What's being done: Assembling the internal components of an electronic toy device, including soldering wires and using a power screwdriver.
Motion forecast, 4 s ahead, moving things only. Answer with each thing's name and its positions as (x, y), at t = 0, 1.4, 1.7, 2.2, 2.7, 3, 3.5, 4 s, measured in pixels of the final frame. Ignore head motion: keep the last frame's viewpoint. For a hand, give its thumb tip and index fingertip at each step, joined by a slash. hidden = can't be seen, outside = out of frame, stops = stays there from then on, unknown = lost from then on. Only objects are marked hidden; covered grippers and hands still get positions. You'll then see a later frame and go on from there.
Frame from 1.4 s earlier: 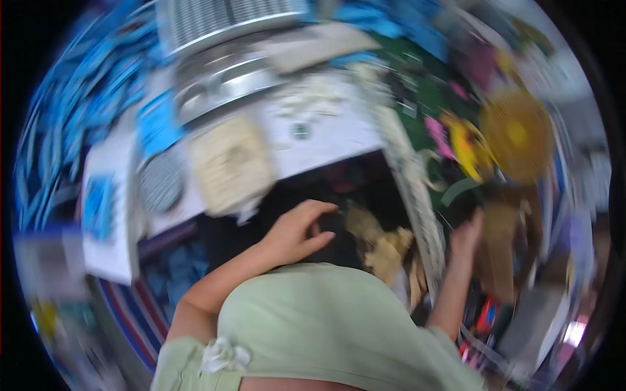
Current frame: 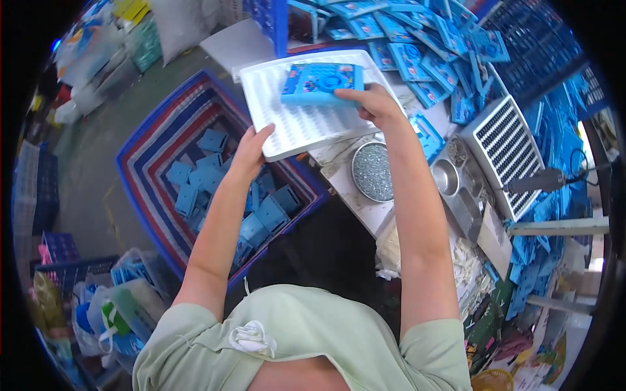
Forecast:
white ribbed plastic tray: (315, 106) (121, 216) outside outside (158, 384) (163, 387) stops
assembled blue toy with printed front: (322, 83) (237, 242) stops
left hand: (271, 124)/(272, 121) (144, 266)/(139, 253) outside outside outside outside outside outside
right hand: (336, 94)/(348, 100) (217, 266)/(167, 266) (219, 248)/(177, 241) (228, 259)/(200, 256) (234, 265)/(210, 259) (231, 274)/(207, 268) (238, 270)/(215, 261) (235, 274)/(214, 262)

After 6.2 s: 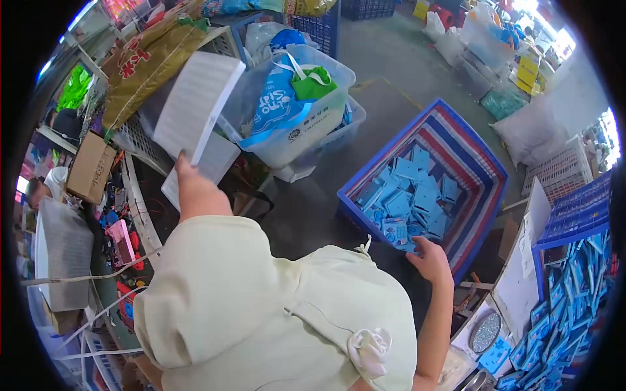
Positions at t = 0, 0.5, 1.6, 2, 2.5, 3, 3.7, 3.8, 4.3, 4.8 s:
white ribbed plastic tray: (199, 106) (186, 166) hidden hidden hidden hidden hidden hidden hidden hidden
open blue toy casing with circuit board: hidden hidden hidden (536, 389) (549, 370) (474, 383) (445, 378) stops
left hand: (181, 148)/(183, 153) (169, 203)/(159, 216) (429, 34)/outside (544, 350)/(538, 343) (559, 358)/(556, 352) (466, 362)/(459, 364) (436, 352)/(438, 354) (438, 352)/(440, 353) (432, 370)/(438, 377) (415, 363)/(415, 376)
right hand: (406, 256)/(411, 238) (402, 255)/(407, 238) (409, 263)/(421, 252) (421, 351)/(440, 346) (432, 388)/(443, 384) outside/(461, 387) (431, 390)/outside outside outside (428, 381)/(426, 387)

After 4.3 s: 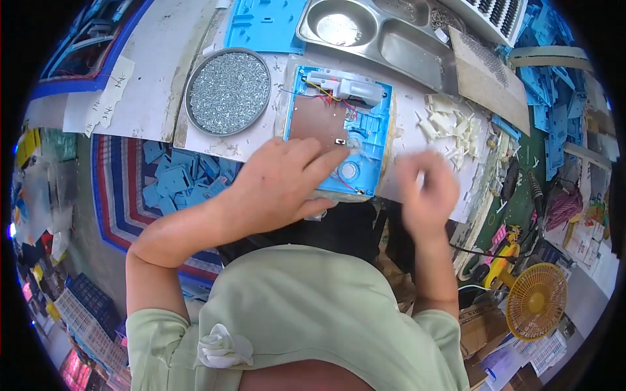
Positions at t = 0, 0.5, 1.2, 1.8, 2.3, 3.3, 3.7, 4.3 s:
left hand: (326, 193)/(338, 168) (325, 219)/(346, 209) (331, 218)/(352, 211) (331, 219)/(352, 209) (328, 225)/(347, 216) (286, 191)/(287, 179) (281, 196)/(284, 184) (285, 192)/(290, 181)
right hand: (397, 165)/(400, 164) (353, 160)/(367, 153) (354, 161)/(364, 167) (357, 159)/(361, 159) (391, 147)/(394, 130) (349, 184)/(357, 167) (488, 14)/(487, 10) (386, 169)/(384, 155)

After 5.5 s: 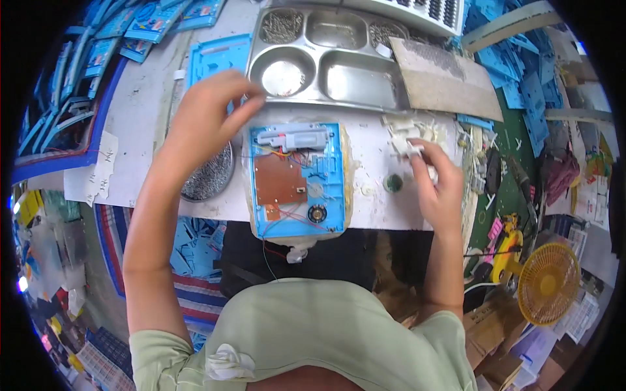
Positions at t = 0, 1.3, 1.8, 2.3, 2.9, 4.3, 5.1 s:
white plastic tab with stem: (411, 149) (345, 229) (401, 218) (364, 190) (372, 195) (329, 190) (329, 190)
small silver motor: hidden hidden hidden hidden hidden (469, 140) (408, 193)
left hand: (256, 103)/(258, 95) (300, 217)/(319, 215) (313, 200)/(319, 191) (305, 195)/(307, 186) (306, 177)/(305, 172) (292, 208)/(304, 187) (402, 208)/(384, 192)
right hand: (415, 159)/(412, 143) (342, 237)/(337, 219) (411, 231)/(387, 199) (371, 200)/(373, 182) (376, 207)/(380, 187) (462, 143)/(469, 143) (413, 197)/(412, 180)

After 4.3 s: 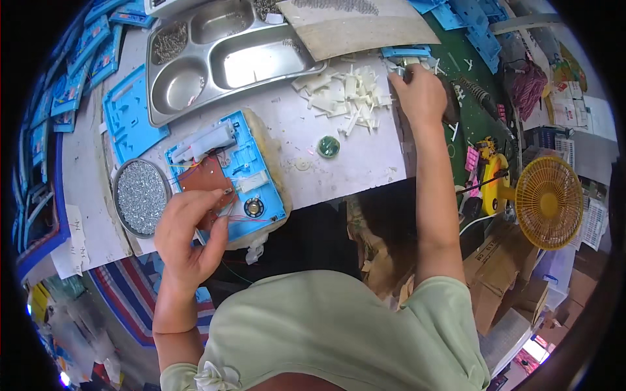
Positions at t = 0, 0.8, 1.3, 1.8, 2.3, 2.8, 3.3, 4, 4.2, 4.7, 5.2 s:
small silver motor: (406, 73) (335, 152) (374, 121) (368, 122) (333, 139) (266, 199) (264, 206) (258, 220) (268, 207) (244, 156) (242, 157)
left hand: (220, 214)/(216, 190) (329, 172)/(302, 163) (282, 3)/outside outside (246, 196)/(246, 183) (261, 222)/(250, 200) (261, 222)/(249, 204) (252, 224)/(243, 221) (251, 225)/(240, 217) (251, 226)/(247, 213) (193, 184)/(171, 164)
right hand: (398, 78)/(408, 76) (341, 154)/(335, 137) (393, 138)/(381, 125) (365, 137)/(363, 108) (342, 146)/(328, 128) (278, 213)/(259, 178) (271, 215)/(257, 177) (273, 221)/(257, 216) (280, 210)/(266, 199) (261, 159)/(251, 143) (260, 146)/(247, 130)

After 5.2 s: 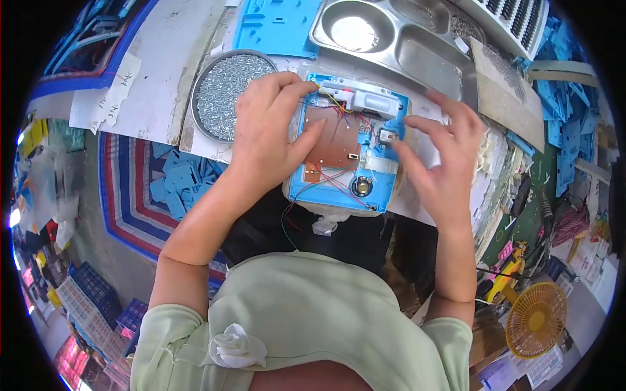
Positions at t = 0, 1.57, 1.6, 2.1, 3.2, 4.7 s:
left hand: (314, 122)/(313, 87) (321, 122)/(321, 113) (321, 122)/(322, 114) (347, 138)/(355, 129) (376, 139)/(380, 125) (383, 130)/(383, 123)
right hand: (408, 140)/(414, 122) (372, 144)/(375, 141) (371, 144)/(374, 141) (364, 135)/(367, 124) (395, 118)/(394, 121) (390, 132)/(398, 129)

